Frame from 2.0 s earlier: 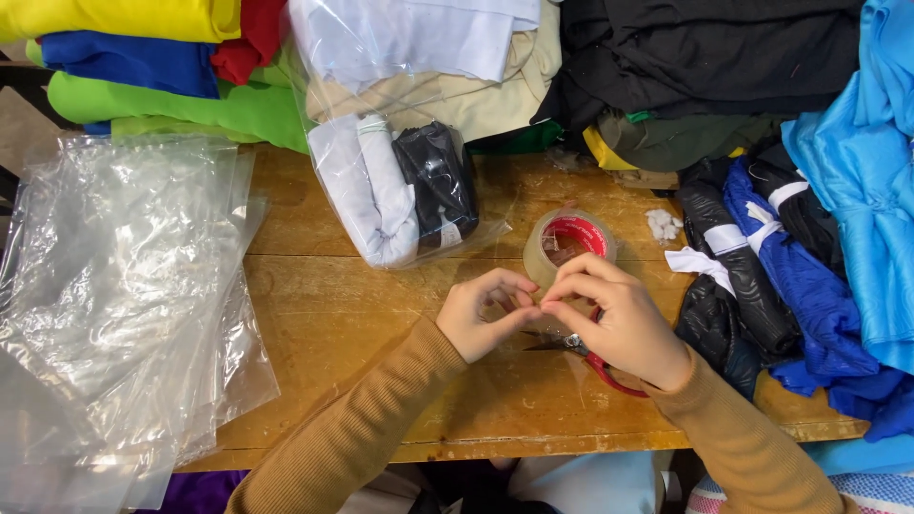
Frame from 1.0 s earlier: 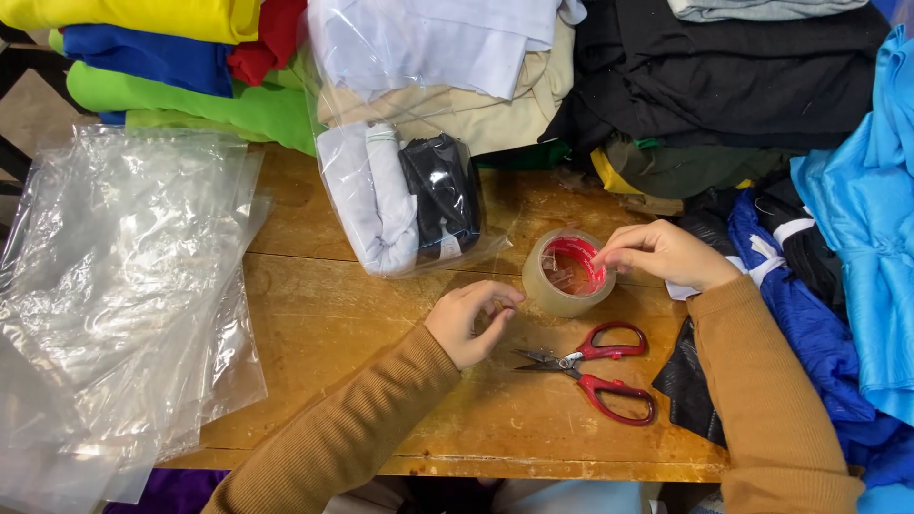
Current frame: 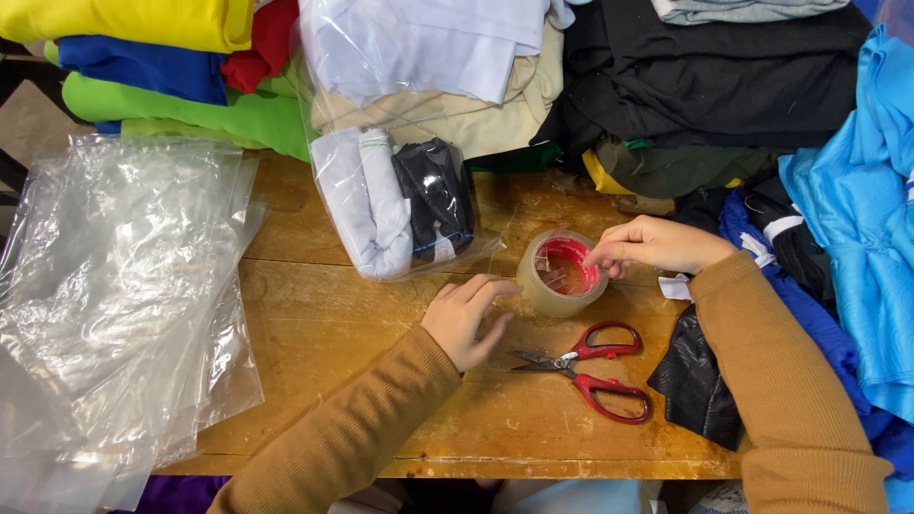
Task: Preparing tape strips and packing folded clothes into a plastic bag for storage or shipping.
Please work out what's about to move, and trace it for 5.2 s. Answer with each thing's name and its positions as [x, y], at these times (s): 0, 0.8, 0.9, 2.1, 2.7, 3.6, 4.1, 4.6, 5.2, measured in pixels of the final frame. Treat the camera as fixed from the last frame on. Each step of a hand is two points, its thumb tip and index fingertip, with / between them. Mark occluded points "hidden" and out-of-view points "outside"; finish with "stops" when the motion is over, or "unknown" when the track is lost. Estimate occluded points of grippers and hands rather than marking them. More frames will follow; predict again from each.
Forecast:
clear tape roll with red core: [561, 273] [552, 276] [550, 275] [551, 274] [551, 278] [553, 278] [558, 270] [565, 277] [536, 269]
clear tape strip: [586, 267] [579, 258] [573, 264] [576, 283] [578, 286] hidden hidden hidden hidden
left hand: [507, 314]/[517, 292] [531, 314]/[499, 242] [525, 309]/[496, 243] [512, 294]/[503, 269] [513, 297]/[503, 270] [505, 287]/[498, 287] [500, 285]/[493, 287] [489, 292]/[481, 294] [485, 292]/[481, 292]
right hand: [599, 253]/[592, 273] [597, 258]/[579, 256] [589, 263]/[569, 262] [594, 268]/[580, 290] [601, 289]/[580, 298] [533, 320]/[609, 236] [561, 313]/[599, 238] [581, 324]/[603, 245] [612, 386]/[602, 347]

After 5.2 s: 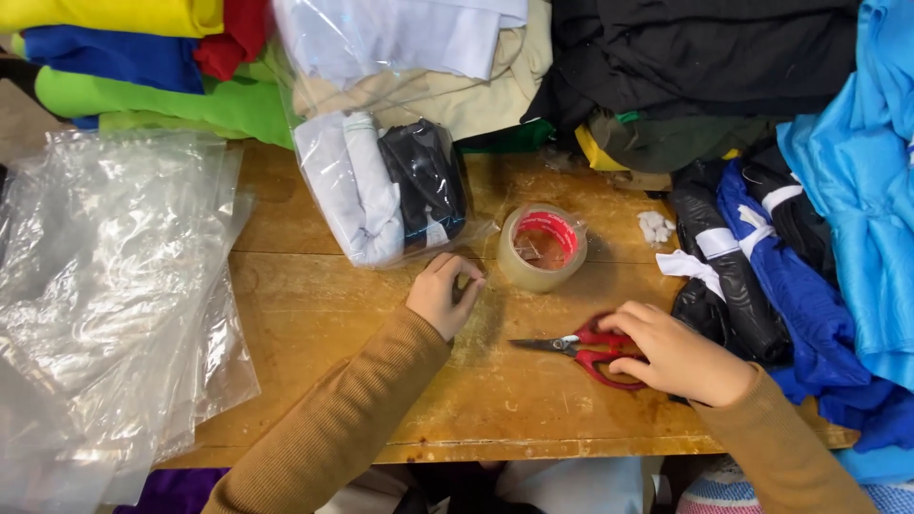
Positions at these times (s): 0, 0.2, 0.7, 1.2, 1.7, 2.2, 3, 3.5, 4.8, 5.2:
red-handled scissors: [583, 346] [582, 344] [537, 282] [508, 269] [502, 272] [489, 274] [548, 307] [581, 348] stops
clear tape strip: hidden hidden hidden hidden hidden hidden [482, 286] [478, 270] [587, 175] [628, 181]
left hand: [479, 277]/[474, 278] [482, 280]/[475, 281] [481, 281]/[475, 284] [486, 280]/[476, 281] [486, 282]/[476, 283] [486, 281]/[478, 283] [477, 278]/[472, 280] [477, 271]/[474, 272] [522, 306]/[494, 275] [521, 292]/[509, 294]
right hand: [610, 367]/[599, 328] [619, 354]/[605, 327] [565, 293]/[555, 255] [538, 249]/[520, 231] [520, 245]/[514, 231] [517, 244]/[519, 240] [587, 336]/[575, 272] [609, 364]/[595, 314] [608, 171]/[606, 171] [647, 186]/[639, 177]

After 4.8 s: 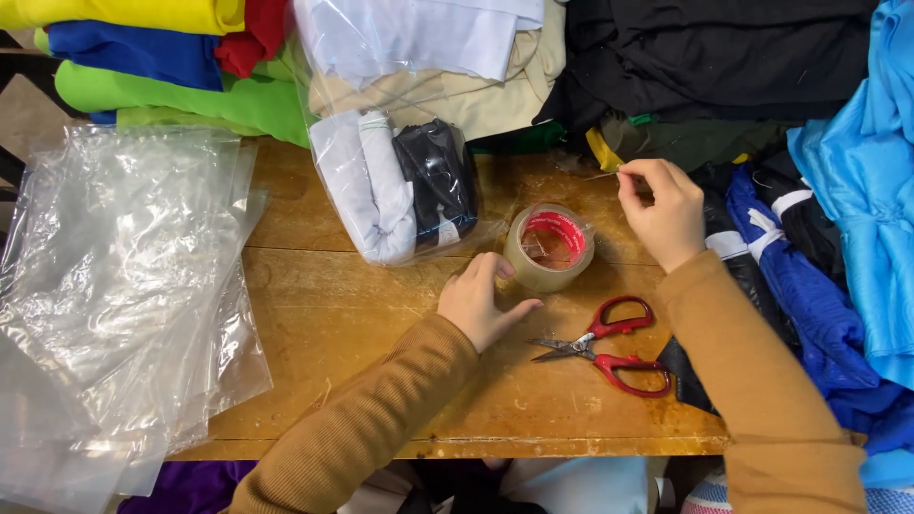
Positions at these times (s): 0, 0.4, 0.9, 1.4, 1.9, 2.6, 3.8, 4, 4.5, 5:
clear tape roll with red core: [548, 247] [548, 247] [556, 244] [553, 239] [540, 230] [562, 232] stops
clear tape strip: [603, 176] [643, 183] [673, 200] hidden hidden hidden [578, 297] [586, 298] [562, 307] [571, 312]
left hand: [535, 305]/[508, 273] [535, 290]/[523, 292] [537, 276]/[530, 286] [530, 271]/[527, 274] [520, 275]/[512, 277] [528, 278]/[522, 277] [513, 273]/[500, 257] [514, 275]/[509, 252] [511, 283]/[514, 269] [531, 304]/[524, 283]
right hand: [624, 172]/[623, 173] [662, 188]/[655, 179] [685, 198]/[649, 194] [580, 307]/[565, 288] [600, 250]/[575, 255] [607, 273]/[572, 284] [562, 283]/[557, 284] [574, 286]/[555, 287] [543, 294]/[517, 283] [552, 296]/[526, 287]

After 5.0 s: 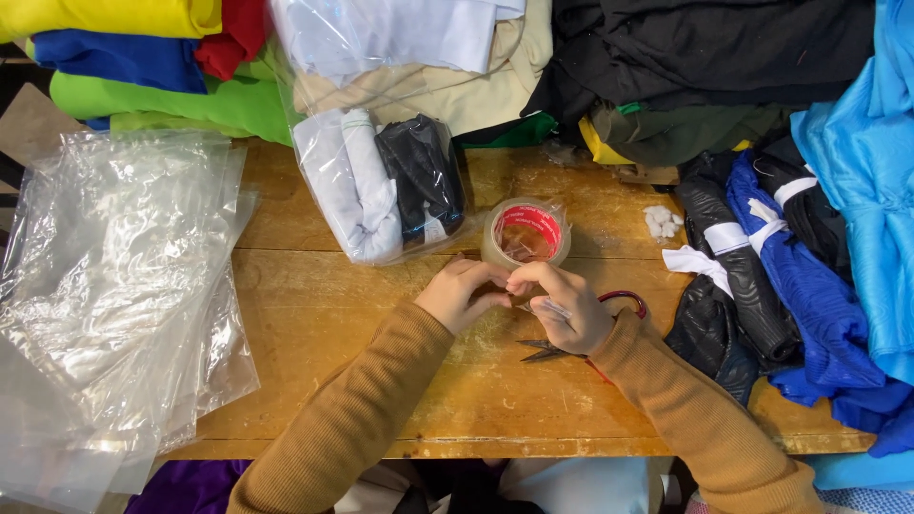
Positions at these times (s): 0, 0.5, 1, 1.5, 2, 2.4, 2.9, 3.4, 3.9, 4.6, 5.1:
clear tape strip: [554, 310] [565, 311] [556, 307] [609, 331] [621, 314] [641, 303] [654, 293] [658, 290] [650, 212] hidden hidden
left hand: [519, 301]/[511, 281] [513, 293]/[505, 274] [507, 290]/[500, 277] [511, 280]/[499, 279] [517, 301]/[511, 280] [520, 289]/[505, 283] [527, 294]/[511, 282] [522, 282]/[512, 285] [523, 283]/[496, 278] [542, 299]/[481, 214] [541, 299]/[490, 221]
right hand: [534, 294]/[510, 285] [540, 293]/[509, 277] [530, 304]/[499, 287] [583, 316]/[552, 270] [602, 297]/[559, 269] [618, 290]/[568, 268] [631, 279]/[582, 263] [630, 275]/[585, 260] [633, 208]/[629, 202] [638, 193]/[628, 179] [598, 202]/[583, 208]

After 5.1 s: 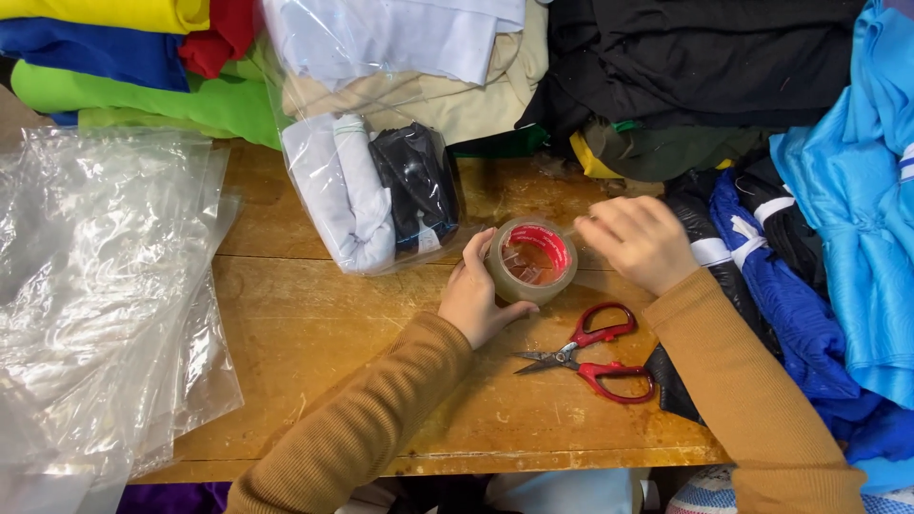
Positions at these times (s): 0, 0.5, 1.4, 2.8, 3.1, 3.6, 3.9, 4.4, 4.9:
clear tape roll with red core: [530, 261] [578, 231] stops
plastic bag of rolled clothes: [368, 180] [368, 180] [380, 200] [381, 217] [385, 219] [384, 224] [381, 225] [380, 232] [372, 237]
clear tape strip: hidden hidden hidden [552, 295] [545, 289] [549, 286] [549, 273] [522, 276] [523, 286]
left hand: [536, 311]/[487, 233] [525, 288]/[533, 257] [471, 260]/[462, 272] [477, 287]/[468, 288] [483, 294]/[468, 292] [482, 298]/[474, 302] [480, 294]/[472, 305] [482, 299]/[472, 311] [489, 296]/[469, 303]
right hand: [595, 217]/[581, 223] [645, 286]/[636, 255] [566, 280]/[547, 253] [535, 298]/[509, 265] [525, 294]/[505, 269] [540, 291]/[518, 269] [557, 277]/[531, 265] [531, 277]/[526, 273] [534, 280]/[525, 276]

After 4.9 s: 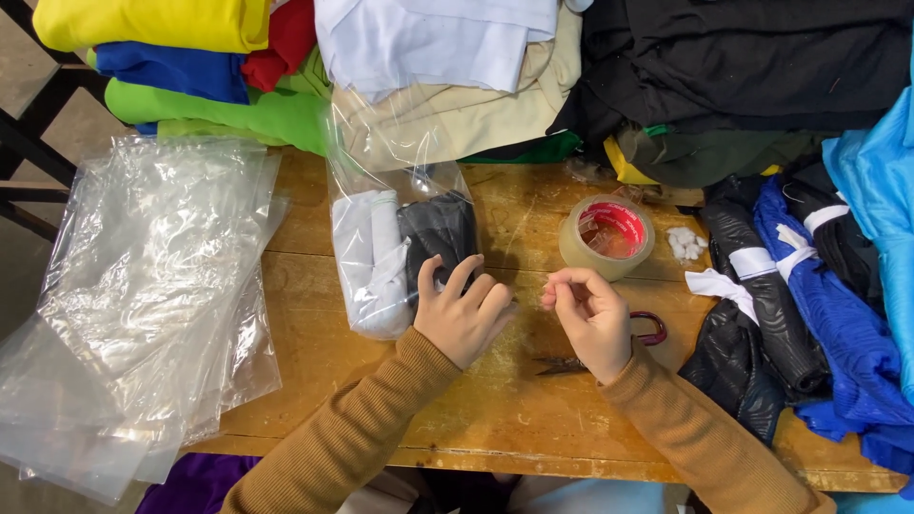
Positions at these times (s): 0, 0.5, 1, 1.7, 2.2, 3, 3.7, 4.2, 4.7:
clear tape strip: [548, 291] [554, 308] [531, 308] [502, 318] [501, 309] [510, 300] [501, 286] [493, 272] [497, 269]
left hand: [513, 299]/[492, 305] [513, 291]/[506, 300] [491, 300]/[480, 302] [493, 337]/[487, 300] [493, 325]/[488, 299] [490, 305]/[485, 303] [493, 308]/[483, 299] [483, 300]/[497, 261] [482, 300]/[502, 259]
right hand: [559, 285]/[551, 281] [563, 297]/[559, 294] [545, 300]/[539, 277] [525, 325]/[520, 312] [529, 315]/[523, 305] [524, 300]/[523, 281] [510, 273]/[512, 262] [495, 266]/[497, 259] [495, 266]/[491, 255]

